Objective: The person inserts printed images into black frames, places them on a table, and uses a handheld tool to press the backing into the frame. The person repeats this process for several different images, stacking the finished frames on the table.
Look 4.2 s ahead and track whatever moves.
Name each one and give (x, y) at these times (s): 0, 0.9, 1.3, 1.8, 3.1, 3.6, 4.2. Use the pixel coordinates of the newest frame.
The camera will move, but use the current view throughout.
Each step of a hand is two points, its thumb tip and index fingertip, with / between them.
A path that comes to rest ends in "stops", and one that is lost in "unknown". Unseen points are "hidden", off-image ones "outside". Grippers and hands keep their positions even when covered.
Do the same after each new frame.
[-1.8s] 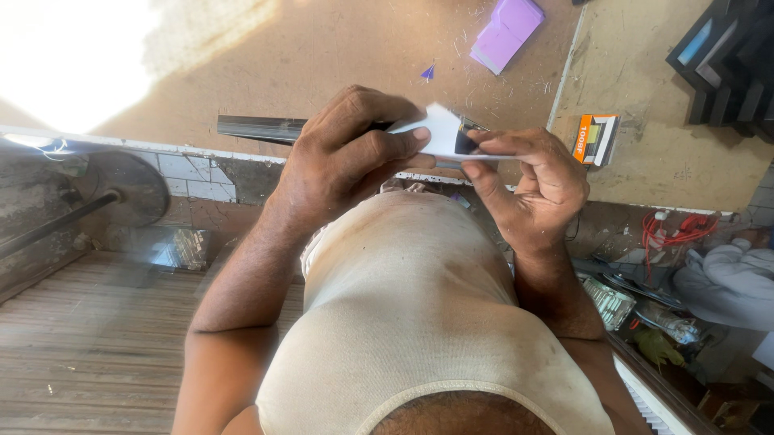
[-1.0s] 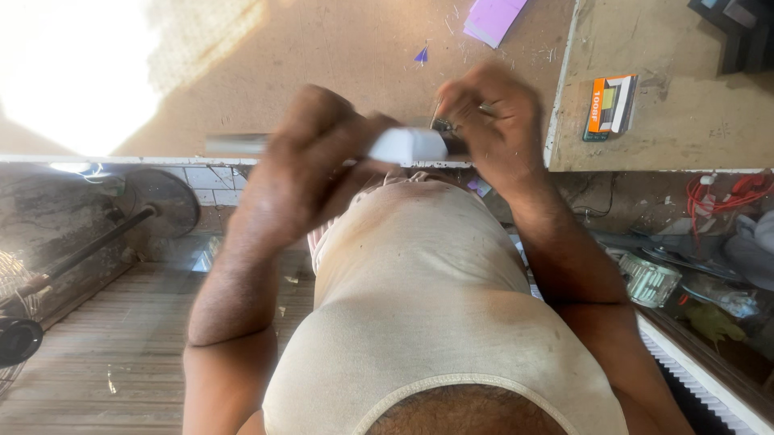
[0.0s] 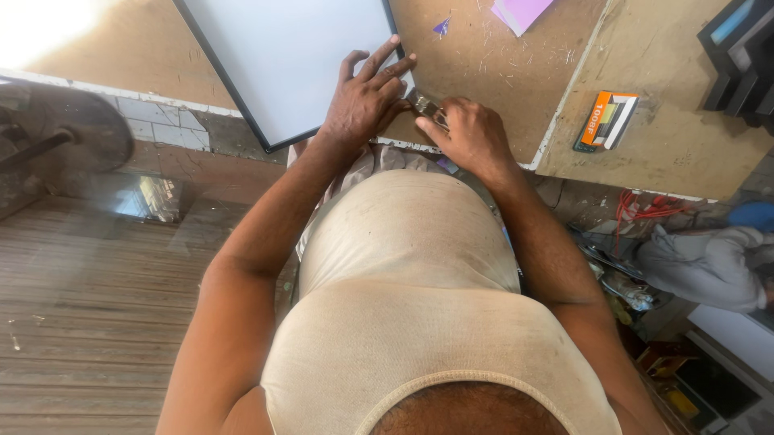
black frame with sunset tree picture: (290, 48) (291, 22) (287, 8) (355, 83) (364, 94) (360, 74) outside
metal staple gun with yellow grip: (433, 112) (487, 98) (558, 103) (558, 103) (558, 103) (558, 103) (492, 95)
white and purple paper corner protector: (406, 85) (408, 83) (421, 74) (503, 97) hidden hidden outside
white and purple paper corner protector: hidden hidden hidden outside (475, 141) (460, 139) (408, 77)
left hand: (412, 110)/(395, 96) (331, 134)/(316, 118) (250, 134)/(249, 133) (334, 96)/(327, 79) (454, 171)/(453, 136) (450, 158)/(465, 105) (401, 99)/(400, 86)
right hand: (422, 121)/(448, 122) (443, 116)/(475, 112) (511, 30)/(543, 3) (576, 13)/(580, 6) (491, 160)/(511, 131) (466, 83)/(454, 108) (468, 123)/(486, 100)

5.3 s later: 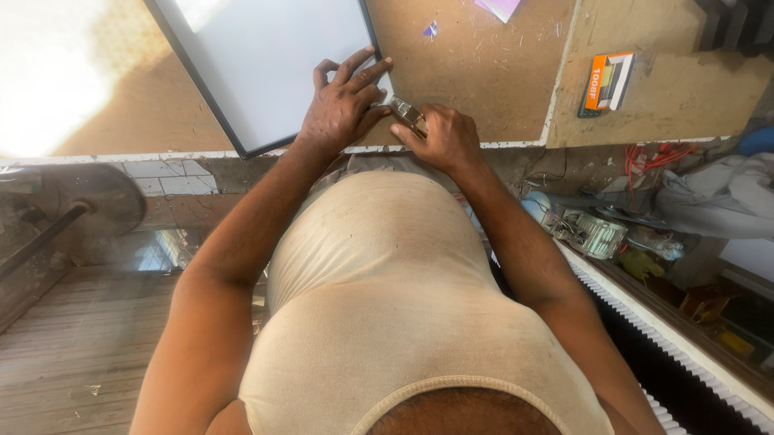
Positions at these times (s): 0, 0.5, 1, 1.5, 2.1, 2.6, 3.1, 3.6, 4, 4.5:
black frame with sunset tree picture: (269, 54) (270, 48) (262, 41) (291, 126) (227, 105) (233, 117) (249, 133) (285, 111) (258, 68) (267, 65)
metal staple gun with yellow grip: (414, 117) (423, 122) (470, 114) (470, 114) hidden hidden hidden hidden (446, 111) (424, 123)
white and purple paper corner protector: (385, 92) (389, 94) (379, 101) (443, 101) hidden hidden hidden hidden hidden hidden
white and purple paper corner protector: hidden hidden hidden outside (396, 90) (340, 76) (390, 152) (373, 97) (377, 105) (380, 84)
left hand: (390, 114)/(378, 103) (366, 127)/(363, 95) (248, 156)/(244, 145) (275, 155)/(262, 133) (366, 139)/(314, 34) (345, 132)/(313, 101) (378, 189)/(352, 149) (365, 138)/(348, 77) (381, 125)/(367, 111) (382, 108)/(372, 97)
right hand: (395, 128)/(422, 127) (407, 125)/(435, 123) (483, 31)/outside outside (425, 104)/(454, 79) (411, 115)/(430, 86) (411, 122)/(406, 129) (436, 56)/(431, 72) (431, 132)/(450, 101) (437, 136)/(439, 103)

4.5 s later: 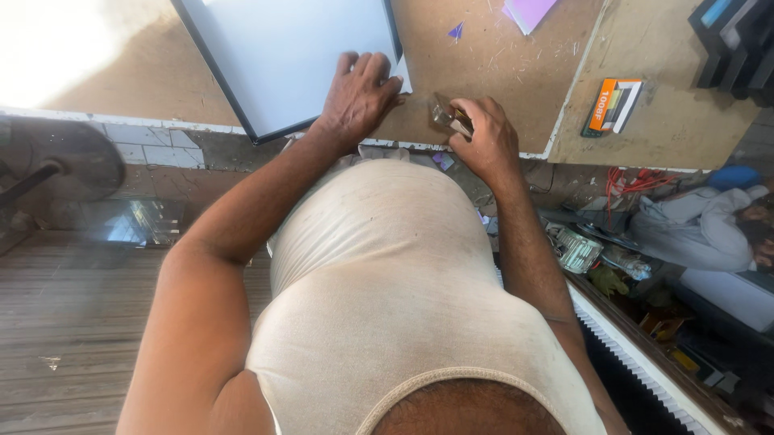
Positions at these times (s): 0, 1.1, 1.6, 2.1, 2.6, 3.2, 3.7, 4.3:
black frame with sunset tree picture: (290, 42) (284, 38) (291, 8) (327, 57) (335, 73) (305, 84) (308, 106) (308, 92)
metal staple gun with yellow grip: (452, 118) (436, 104) (509, 84) (496, 97) (496, 97) (496, 97) (496, 97) hidden
white and purple paper corner protector: hidden outside outside outside (149, 61) (141, 69) (156, 80) (150, 76)
white and purple paper corner protector: (402, 77) (404, 81) (404, 75) (495, 58) (474, 99) hidden hidden hidden
white and purple paper corner protector: hidden hidden hidden outside (568, 6) (440, 105) (431, 133) (400, 95)
left hand: (401, 102)/(392, 89) (403, 105)/(392, 89) (275, 135)/(269, 121) (298, 145)/(289, 132) (417, 115)/(404, 20) (410, 118)/(387, 80) (418, 165)/(398, 123) (401, 133)/(393, 73)
right hand: (451, 136)/(457, 104) (408, 108)/(433, 117) (478, 75)/(509, 79) (536, 6)/outside (575, 63)/(580, 45) (456, 117)/(483, 93) (448, 150)/(463, 116) (452, 59)/(449, 77)

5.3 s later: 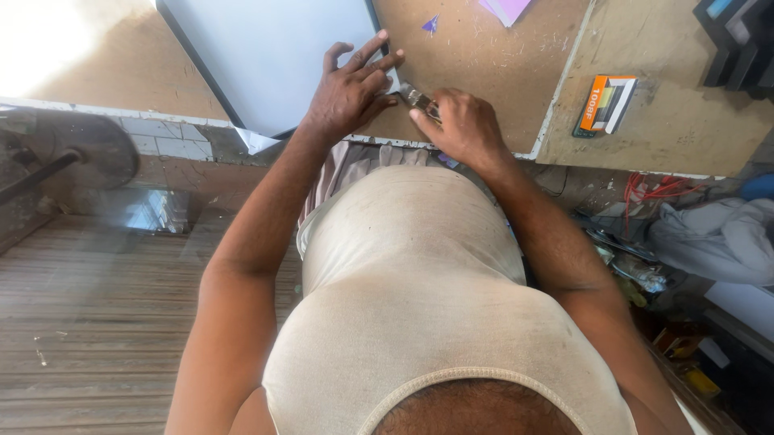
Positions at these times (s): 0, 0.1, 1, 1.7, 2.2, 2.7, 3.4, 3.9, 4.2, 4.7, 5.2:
black frame with sunset tree picture: (278, 42) (279, 43) (285, 22) (479, 24) (377, 72) outside outside outside outside outside outside
metal staple gun with yellow grip: (423, 104) (419, 105) (490, 97) (539, 103) (584, 108) stops
white and purple paper corner protector: (256, 141) (257, 140) (248, 135) outside (444, 51) (585, 182) (648, 211) outside outside outside hidden
white and purple paper corner protector: hidden hidden outside (335, 172) (545, 64) outside outside hidden hidden hidden hidden
white and purple paper corner protector: hidden hidden hidden (557, 178) (439, 39) outside hidden hidden hidden hidden hidden
white and purple paper corner protector: (394, 82) (394, 81) (391, 80) hidden hidden (299, 168) (335, 158) outside outside outside outside
left hand: (399, 103)/(381, 92) (400, 101)/(381, 92) (335, 113)/(323, 111) (339, 53)/(317, 12) (425, 101)/(423, 93) (259, 132)/outside (313, 82)/outside unknown
right hand: (418, 113)/(439, 112) (411, 114)/(432, 107) (460, 109)/(490, 92) (595, 135)/(600, 66) (453, 135)/(471, 95) (643, 130)/(626, 59) (700, 177)/(708, 77) unknown

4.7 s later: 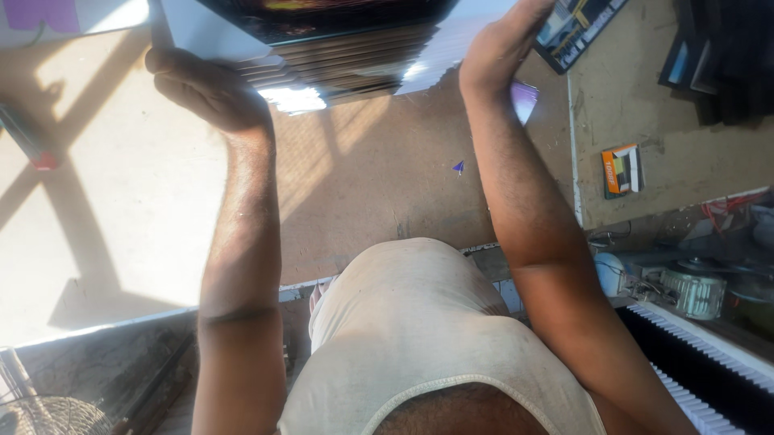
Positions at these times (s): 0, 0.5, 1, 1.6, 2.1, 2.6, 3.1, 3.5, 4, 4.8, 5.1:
black frame with sunset tree picture: (339, 12) outside hidden hidden hidden hidden hidden hidden hidden hidden hidden
white and purple paper corner protector: (206, 33) outside hidden hidden hidden hidden hidden hidden hidden hidden hidden
black frame with blue tower picture: hidden hidden hidden hidden (598, 48) (490, 32) (544, 72) stops
black frame with orange and white picture: hidden hidden hidden hidden hidden (748, 68) (723, 77) (610, 116) (487, 176) (431, 246) (383, 267)
left hand: (168, 71)/(217, 49) (244, 100)/(243, 86) (333, 188)/(317, 168) (384, 205)/(353, 165) (386, 224)/(348, 187) (384, 226)/(347, 186) (375, 230)/(336, 190) (369, 222)/(335, 187) (436, 176)/(416, 136) (400, 276)/(404, 245) (379, 289)/(374, 263)
right hand: (534, 4)/outside (438, 61)/(421, 50) (670, 123)/(626, 114) (709, 95)/(710, 94) (620, 71)/(605, 70) (539, 63)/(530, 73) (660, 61)/(635, 75) (630, 149)/(618, 144) (489, 210)/(497, 193) (470, 157)/(479, 137) (478, 139)/(477, 135)

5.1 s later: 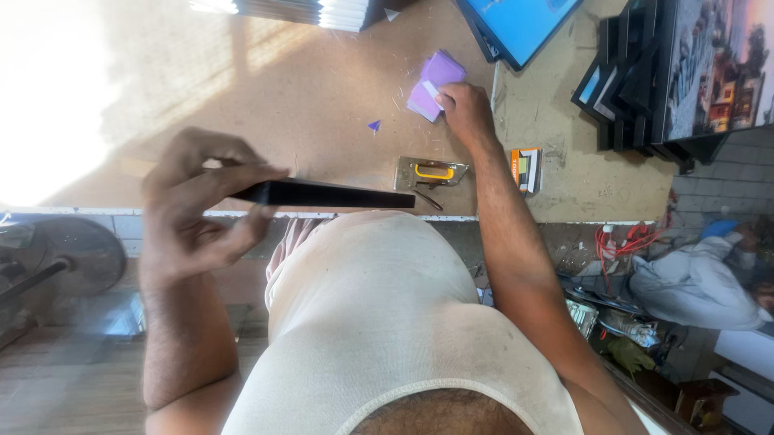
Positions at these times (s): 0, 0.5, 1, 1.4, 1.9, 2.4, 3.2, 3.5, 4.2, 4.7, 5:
metal staple gun with yellow grip: (431, 174) (431, 174) (431, 174) (431, 174) (431, 174) (434, 174) (365, 188) (363, 193) (404, 180) (417, 179) (417, 179)
black frame with orange and white picture: (284, 193) (253, 170) (254, 174) (265, 186) (256, 189) (231, 141) (241, 131) (246, 134) (239, 117) (233, 117) (234, 167)
white and purple paper corner protector: (433, 94) (410, 169) (337, 188) (328, 204) (337, 238) (326, 175) (338, 170) (338, 171) (337, 167) (345, 153) (355, 140)
left hand: (272, 218)/(272, 185) (327, 211)/(314, 143) (314, 195)/(286, 152) (317, 232)/(319, 208) (325, 260)/(334, 209) (316, 200)/(312, 170) (341, 192)/(329, 182) (341, 191)/(330, 184) (262, 219)/(244, 209) (212, 223)/(208, 212) (175, 206)/(176, 193)
right hand: (440, 95)/(440, 91) (410, 197)/(427, 175) (366, 197)/(379, 184) (354, 231)/(373, 207) (341, 210)/(345, 227) (418, 179)/(438, 160) (355, 197)/(376, 193) (351, 201)/(374, 201) (376, 178)/(403, 180) (432, 109)/(441, 95) (440, 109)/(448, 103)

